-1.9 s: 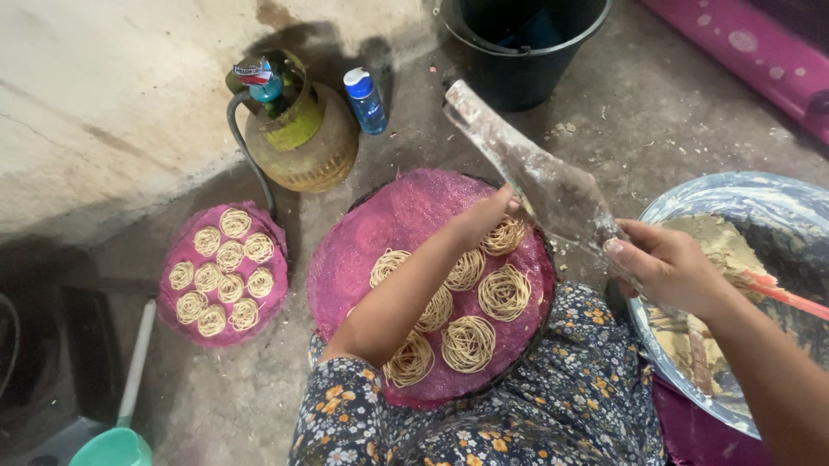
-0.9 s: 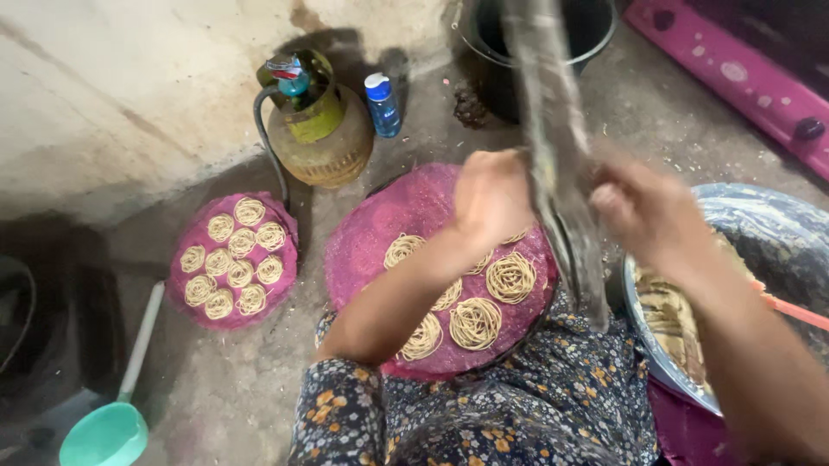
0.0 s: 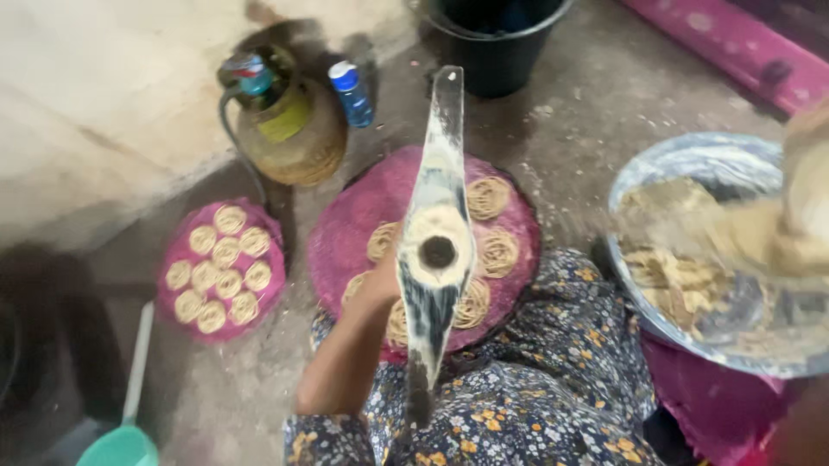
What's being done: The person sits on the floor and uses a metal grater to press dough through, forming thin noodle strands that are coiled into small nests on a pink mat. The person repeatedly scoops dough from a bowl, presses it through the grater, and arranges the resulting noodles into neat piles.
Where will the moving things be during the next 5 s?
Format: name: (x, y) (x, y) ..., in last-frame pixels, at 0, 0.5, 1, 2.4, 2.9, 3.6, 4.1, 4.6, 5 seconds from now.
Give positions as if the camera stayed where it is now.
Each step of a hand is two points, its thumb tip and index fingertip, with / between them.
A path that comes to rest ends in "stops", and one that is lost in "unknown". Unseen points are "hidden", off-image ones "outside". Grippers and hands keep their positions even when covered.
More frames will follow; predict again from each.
metal noodle press barrel with flat handles: (437, 252) (349, 189) hidden (577, 242) (579, 234) (589, 227) (534, 213) (547, 213) (562, 225)
wooden press plunger with handles: (784, 227) (503, 223) (418, 224) (581, 266) (586, 262) (558, 269) (554, 253) (547, 245) (543, 249)
wooden-handled dough scoop: hidden hidden (743, 319) (729, 240) (778, 219) (728, 209) (713, 173) (734, 202) (749, 197)
left hand: (472, 266)/(471, 248) (422, 249)/(389, 222) (383, 194)/(353, 191) (587, 235)/(582, 203) (577, 236)/(567, 215) (576, 228)/(567, 201) (539, 216)/(537, 182) (550, 212)/(542, 193) (560, 224)/(555, 212)
right hand: (792, 282)/outside (639, 256)/(665, 227) (802, 341)/(788, 345) (756, 260)/(729, 237) (724, 217)/(665, 187) (734, 237)/(696, 197) (750, 196)/(775, 165) (767, 221)/(753, 190) (654, 228)/(630, 195)

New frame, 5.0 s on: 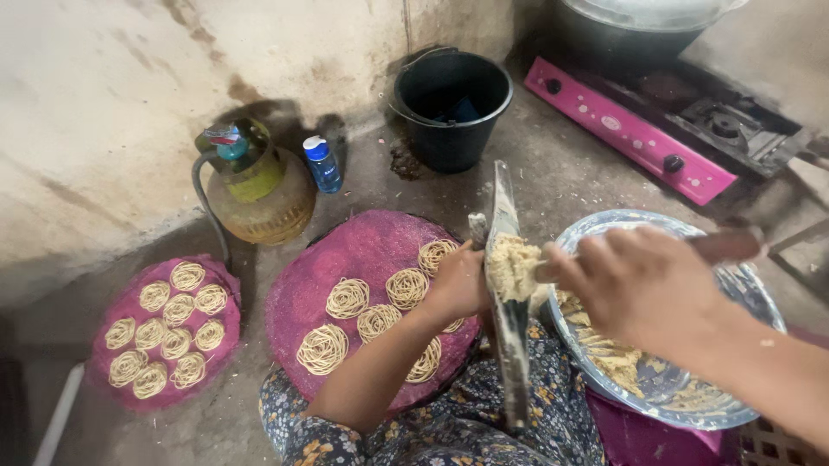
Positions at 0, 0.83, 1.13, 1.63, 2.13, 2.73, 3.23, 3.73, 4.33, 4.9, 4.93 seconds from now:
metal noodle press barrel with flat handles: (508, 282) (520, 280) (502, 281) (512, 272) (477, 250) (503, 263) (499, 271) (461, 263) (322, 223) (320, 289) (322, 289)
wooden press plunger with handles: (492, 304) (502, 313) (495, 304) (499, 308) (516, 276) (536, 292) (526, 301) (492, 310) (434, 269) (394, 209) (391, 208)
wooden-handled dough scoop: (641, 256) (615, 265) (626, 270) (597, 253) (621, 211) (574, 248) (560, 244) (553, 256) hidden hidden hidden
left hand: (506, 281)/(501, 271) (521, 285)/(512, 258) (501, 278)/(493, 265) (512, 278)/(505, 255) (498, 256)/(483, 226) (517, 279)/(483, 224) (501, 273)/(496, 254) (467, 271)/(468, 264) (374, 243)/(364, 207) (345, 307)/(339, 267) (343, 306)/(336, 266)
right hand: (575, 281)/(555, 254) (645, 282)/(644, 269) (622, 284)/(576, 259) (627, 271)/(594, 245) (648, 265)/(651, 248) (610, 273)/(617, 256) (580, 266)/(589, 248) (587, 286)/(592, 263) (547, 293)/(555, 271) (396, 252)/(395, 167) (385, 253)/(390, 157)

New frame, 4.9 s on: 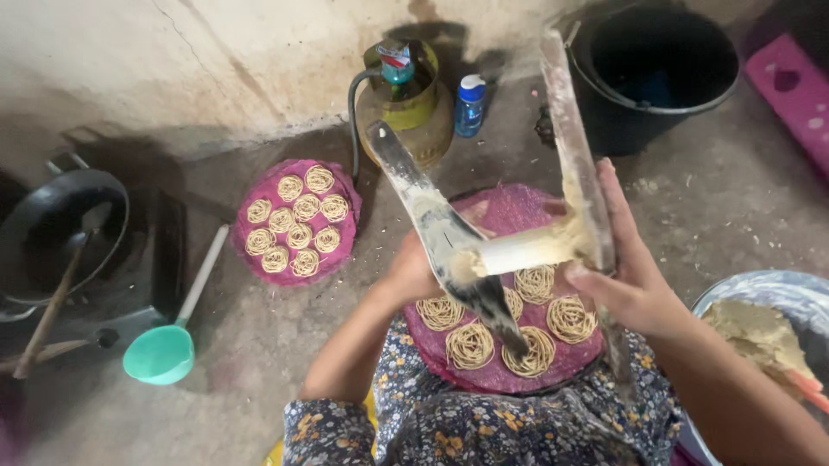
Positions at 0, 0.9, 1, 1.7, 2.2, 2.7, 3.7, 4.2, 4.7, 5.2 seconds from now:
metal noodle press barrel with flat handles: (459, 256) (462, 227) (462, 241) (562, 244) (536, 229) (540, 226) (536, 228) (554, 198) (550, 202) (561, 209)
wooden press plunger with handles: (587, 223) (508, 204) (516, 213) (634, 208) (577, 214) (583, 220) (576, 227) (593, 196) stops
left hand: (472, 279)/(480, 240) (448, 249)/(457, 157) (346, 195)/(423, 87) (509, 169)/(532, 81) (435, 124)/(477, 125) (430, 117)/(472, 123) (550, 185)/(567, 179) (526, 203)/(522, 213) (444, 76)/(522, 64) (471, 89)/(511, 105)
right hand: (566, 271)/(604, 163) (582, 293)/(511, 258) (603, 309)/(526, 289) (654, 280)/(590, 279) (643, 260)/(614, 274) (652, 281)/(625, 269) (625, 290)/(611, 257) (628, 267)/(610, 242) (650, 262)/(616, 249) (637, 240)/(612, 262)

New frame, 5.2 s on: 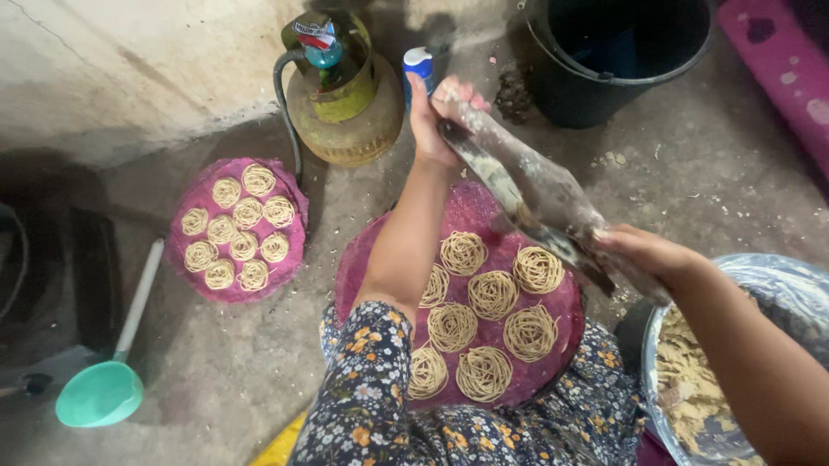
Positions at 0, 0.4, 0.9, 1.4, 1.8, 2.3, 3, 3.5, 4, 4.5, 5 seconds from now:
metal noodle press barrel with flat handles: (518, 207) (514, 211) (503, 206) (521, 210) (545, 176) (516, 181) (460, 189) (459, 189) (452, 215) (470, 197) (489, 153)
wooden press plunger with handles: (551, 188) (546, 193) (539, 198) (563, 207) (589, 183) (554, 167) (489, 176) (484, 174) (474, 199) (493, 183) (520, 145)
left hand: (405, 75)/(453, 92) (387, 65)/(434, 89) (365, 63)/(412, 90) (519, 185)/(534, 173) (539, 174)/(534, 186) (384, 62)/(448, 49) (328, 80)/(372, 47) (316, 76)/(361, 35) (307, 96)/(355, 57) (483, 181)/(485, 178) (435, 146)/(429, 120)
right hand: (600, 237)/(577, 255) (601, 249)/(597, 251) (591, 257)/(583, 241) (609, 272)/(597, 255) (624, 255)/(615, 238) (600, 239)/(582, 231) (534, 214)/(535, 220) (539, 215)/(549, 211) (529, 240)/(534, 231) (540, 231)/(540, 219) (561, 208)/(551, 212)

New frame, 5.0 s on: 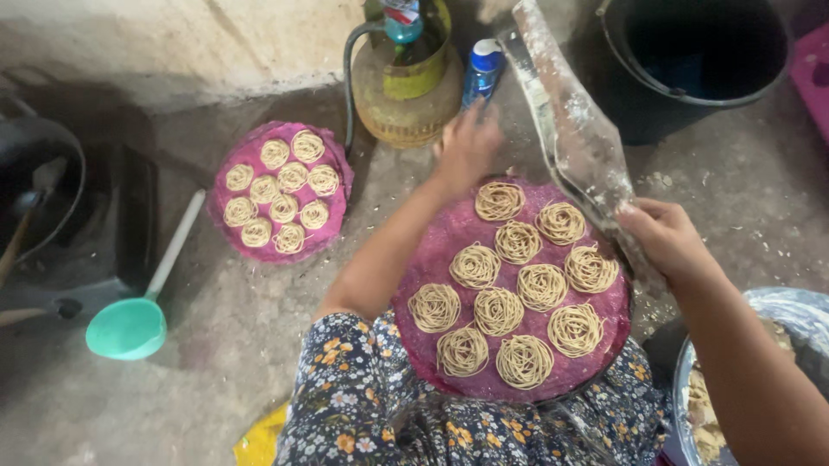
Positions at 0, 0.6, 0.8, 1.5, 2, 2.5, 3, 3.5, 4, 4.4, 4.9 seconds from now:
metal noodle press barrel with flat handles: (553, 149) (465, 201) (471, 199) (458, 206) (479, 219) (491, 207) (545, 190) (612, 210) (631, 240) (719, 401) (512, 320)
wooden press plunger with handles: (587, 145) (484, 185) (492, 187) (474, 191) (499, 208) (508, 190) (566, 174) (647, 183) (677, 221) outside outside
left hand: (503, 133)/(495, 109) (341, 87)/(387, 55) (346, 87)/(392, 59) (308, 69)/(359, 43) (356, 102)/(416, 85) (475, 172)/(491, 180) (459, 222)/(448, 194) (425, 242)/(429, 215) (631, 233)/(627, 189) (691, 420)/(678, 398) (524, 358)/(531, 339)
right hand: (620, 212)/(605, 217) (534, 217)/(529, 247) (552, 225)/(551, 244) (535, 231)/(532, 229) (559, 255)/(549, 243) (555, 239)/(545, 233) (600, 239)/(583, 247) (674, 284)/(642, 284) (691, 299)/(660, 302) (769, 448)/(789, 453) outside

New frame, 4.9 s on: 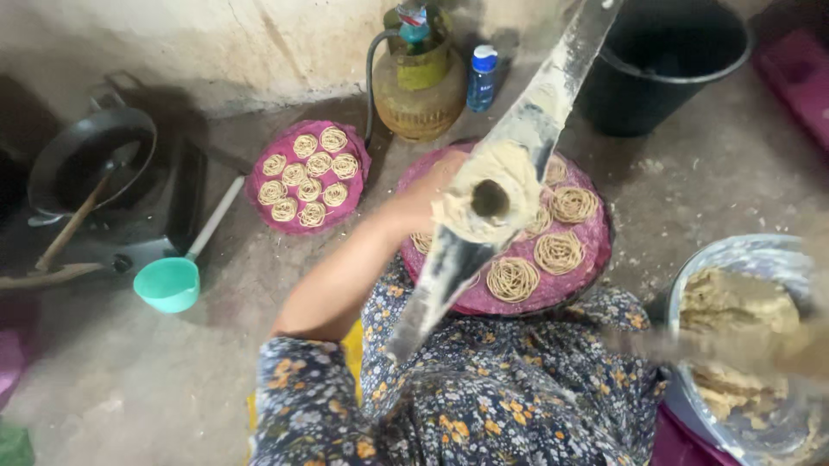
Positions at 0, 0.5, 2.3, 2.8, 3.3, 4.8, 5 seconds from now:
metal noodle press barrel with flat handles: (490, 197) (345, 161) hidden hidden hidden (667, 258) (666, 238)
wooden press plunger with handles: (777, 349) (551, 212) hidden hidden hidden (629, 272) (624, 263)
wooden-handled dough scoop: hidden hidden (786, 416) (728, 451) (670, 404) outside (813, 286)
left hand: (501, 229)/(507, 214) (376, 192)/(390, 154) unknown
right hand: (740, 293)/(769, 275) (695, 291)/(732, 250) (810, 459)/(810, 450) outside (674, 412)/(667, 408) (788, 289)/(775, 258) outside/(821, 281)

